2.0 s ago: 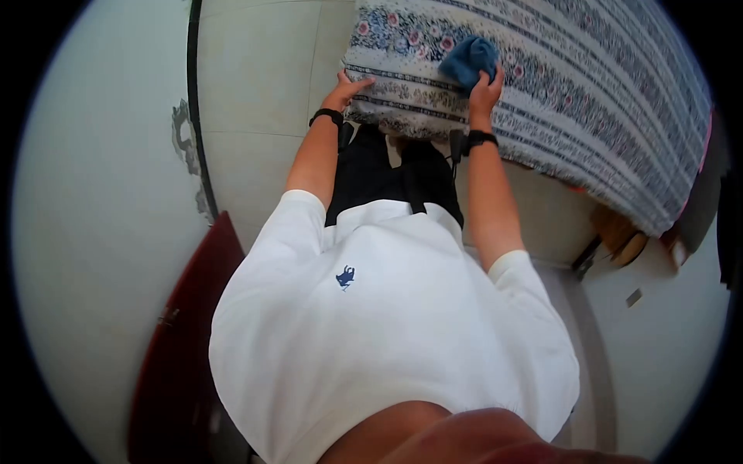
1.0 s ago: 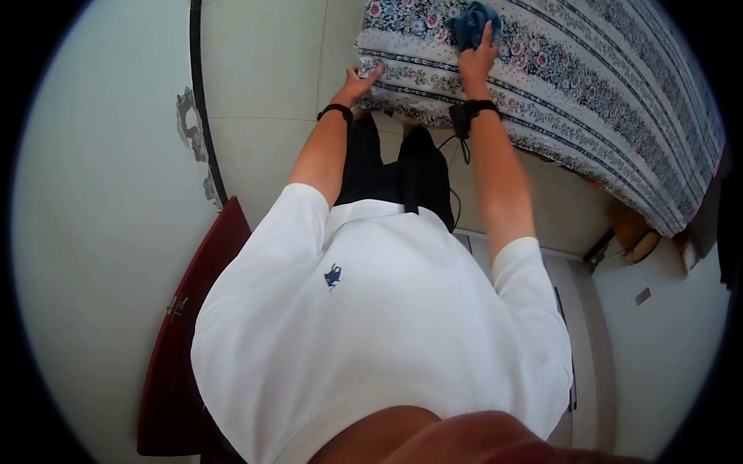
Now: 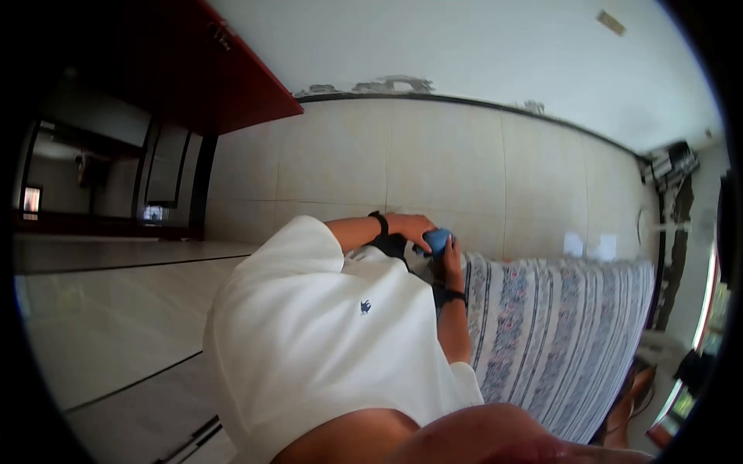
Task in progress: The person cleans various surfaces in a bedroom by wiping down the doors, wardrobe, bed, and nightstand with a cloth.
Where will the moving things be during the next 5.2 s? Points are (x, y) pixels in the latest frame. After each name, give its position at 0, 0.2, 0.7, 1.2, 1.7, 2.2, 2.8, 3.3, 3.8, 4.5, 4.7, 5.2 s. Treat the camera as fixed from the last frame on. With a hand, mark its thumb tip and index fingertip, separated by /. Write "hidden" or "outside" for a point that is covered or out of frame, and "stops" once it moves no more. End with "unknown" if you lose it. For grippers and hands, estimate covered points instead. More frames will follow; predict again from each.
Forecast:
blue cleaning cloth: (438, 241) (431, 239) (325, 149) (213, 144) (210, 104) (203, 92) (191, 98) (129, 110) (125, 154) (110, 184) (115, 190) (125, 193)
dark red door: (174, 64) (174, 64) (174, 64) (174, 64) (173, 36) (155, 25) (144, 47) (109, 103) (104, 133) (107, 137) (109, 137) (116, 143)
left hand: (428, 248)/(436, 232) (419, 242)/(432, 221) (310, 145)/(316, 123) (218, 150)/(214, 135) (202, 100)/(204, 102) (200, 85)/(197, 85) (186, 92)/(185, 91) (134, 106)/(127, 100) (137, 154)/(129, 148) (117, 188)/(111, 184) (121, 191)/(115, 189) (130, 196)/(124, 194)
right hand: (444, 240)/(450, 230) (418, 230)/(421, 221) (338, 149)/(343, 155) (273, 79)/(269, 77) (197, 7)/outside (188, 17)/(197, 9) (179, 68)/(176, 69) (155, 115)/(152, 119) (143, 168)/(139, 173) (126, 198)/(126, 198) (137, 200)/(136, 200) (140, 204)/(138, 205)

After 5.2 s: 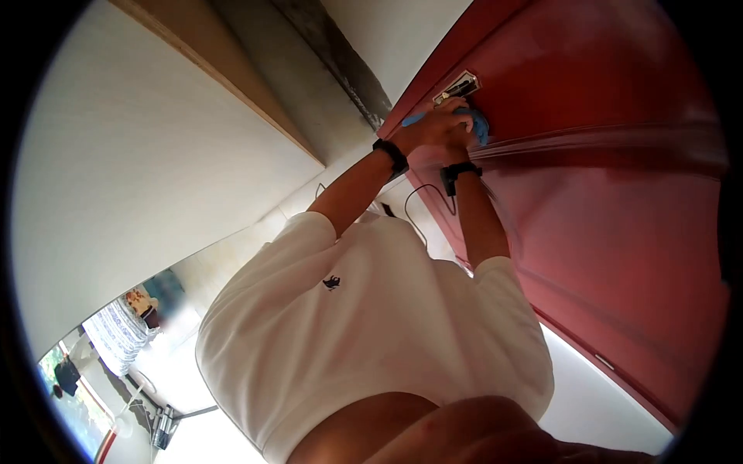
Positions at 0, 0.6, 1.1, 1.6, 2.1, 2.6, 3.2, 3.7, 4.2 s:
blue cleaning cloth: (470, 123) (433, 108) (295, 179) (93, 218) (117, 281) (77, 338) (80, 325) (80, 322) (60, 287)
dark red door: (575, 186) (140, 420) stops
left hand: (453, 124)/(469, 120) (421, 127)/(435, 111) (329, 165)/(314, 146) (110, 313)/(78, 295) (122, 293)/(131, 281) (96, 345)/(78, 342) (86, 329)/(69, 310) (88, 315)/(78, 295) (80, 286)/(67, 266)
right hand: (443, 114)/(450, 107) (441, 108)/(444, 95) (296, 176)/(291, 157) (120, 153)/(117, 135) (131, 298)/(125, 291) (94, 343)/(87, 331) (91, 327)/(77, 324) (92, 317)/(84, 326) (62, 282)/(48, 289)

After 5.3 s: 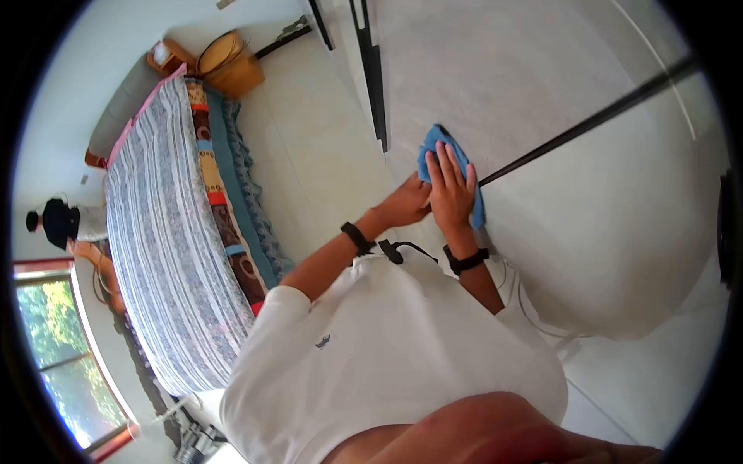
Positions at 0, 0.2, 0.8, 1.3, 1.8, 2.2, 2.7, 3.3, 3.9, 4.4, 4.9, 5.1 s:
blue cleaning cloth: (450, 168) (470, 154) (464, 151) (409, 78) (403, 77) (396, 9) (396, 37) (381, 68) (376, 46) outside outside outside
left hand: (433, 205)/(442, 185) (459, 193)/(474, 168) (453, 176)/(468, 152) (370, 65)/(356, 40) (377, 56)/(369, 39) outside (380, 33)/(375, 18) (363, 64)/(361, 53) (360, 43)/(359, 34) outside outside outside
right hand: (440, 173)/(434, 151) (464, 188)/(448, 172) (453, 172)/(446, 161) (413, 108)/(404, 95) (404, 94)/(400, 93) (392, 82)/(385, 66) (377, 65)/(381, 69) (372, 85)/(375, 79) (356, 68)/(372, 50) outside outside outside

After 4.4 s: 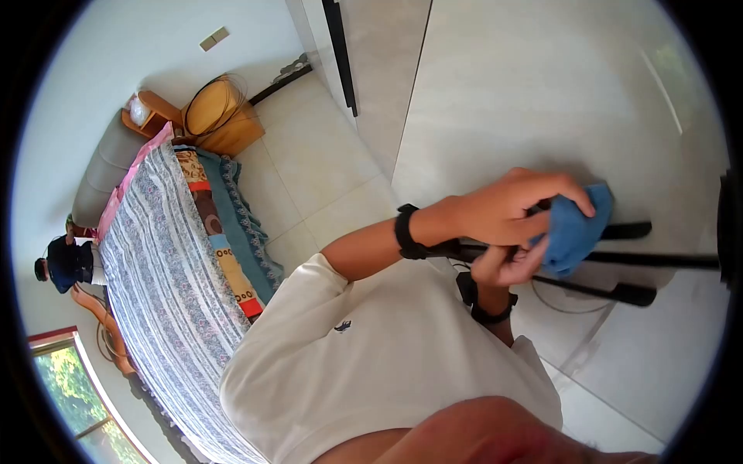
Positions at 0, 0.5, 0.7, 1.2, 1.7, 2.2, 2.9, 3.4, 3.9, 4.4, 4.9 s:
blue cleaning cloth: (572, 229) (480, 105) (444, 112) (392, 18) outside outside outside (349, 16) (332, 9) outside (337, 20)
left hand: (538, 205)/(580, 208) (446, 91)/(448, 39) (418, 96)/(410, 63) (364, 11)/outside outside outside outside (331, 9)/outside (316, 10)/(311, 1) outside (330, 30)/(334, 26)
right hand: (497, 230)/(548, 211) (434, 145)/(454, 117) (416, 135)/(432, 105) (361, 40)/(378, 22) outside outside outside (337, 39)/(358, 28) (326, 34)/(341, 16) (314, 2)/outside (322, 31)/(326, 19)

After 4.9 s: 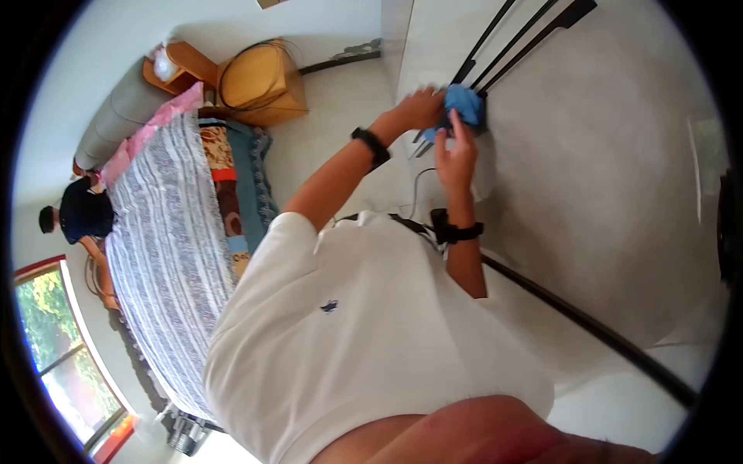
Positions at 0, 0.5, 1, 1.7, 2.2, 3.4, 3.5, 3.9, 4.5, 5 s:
blue cleaning cloth: (462, 107) (461, 86) (337, 65) (269, 23) outside outside (552, 25) (669, 291) (539, 316) (527, 299)
left hand: (445, 108)/(451, 98) (455, 92)/(452, 90) (306, 61)/(299, 50) unknown
right hand: (442, 127)/(453, 109) (447, 116)/(462, 89) (357, 75)/(356, 68) (279, 18)/(272, 13) outside outside (525, 23)/(559, 17) (668, 215)/(698, 249) (539, 270)/(556, 284) (552, 291)/(588, 332)

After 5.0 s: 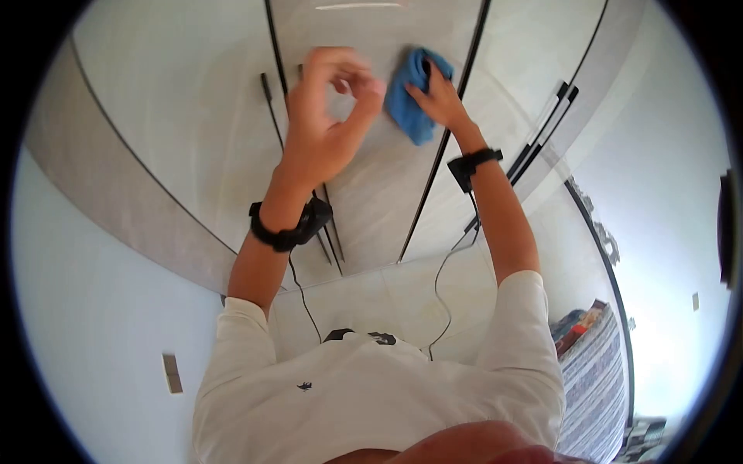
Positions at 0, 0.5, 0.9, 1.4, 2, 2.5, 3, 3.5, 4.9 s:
blue cleaning cloth: (414, 93) (447, 90) (433, 86) (441, 132) (479, 100) (481, 134) (550, 81) (551, 103) (574, 100)
left hand: (375, 93)/(371, 74) (338, 91)/(367, 79) (192, 117)/(180, 110) (361, 57)/(354, 40) (544, 80)/(550, 64) (533, 48)/(539, 24) (534, 117)/(536, 114) (543, 125)/(540, 117) (583, 110)/(583, 107)
right hand: (404, 76)/(421, 47) (436, 92)/(456, 82) (446, 60)/(463, 46) (445, 133)/(452, 121) (463, 109)/(476, 94) (476, 145)/(475, 127) (550, 87)/(556, 76) (558, 110)/(560, 101) (572, 110)/(571, 102)

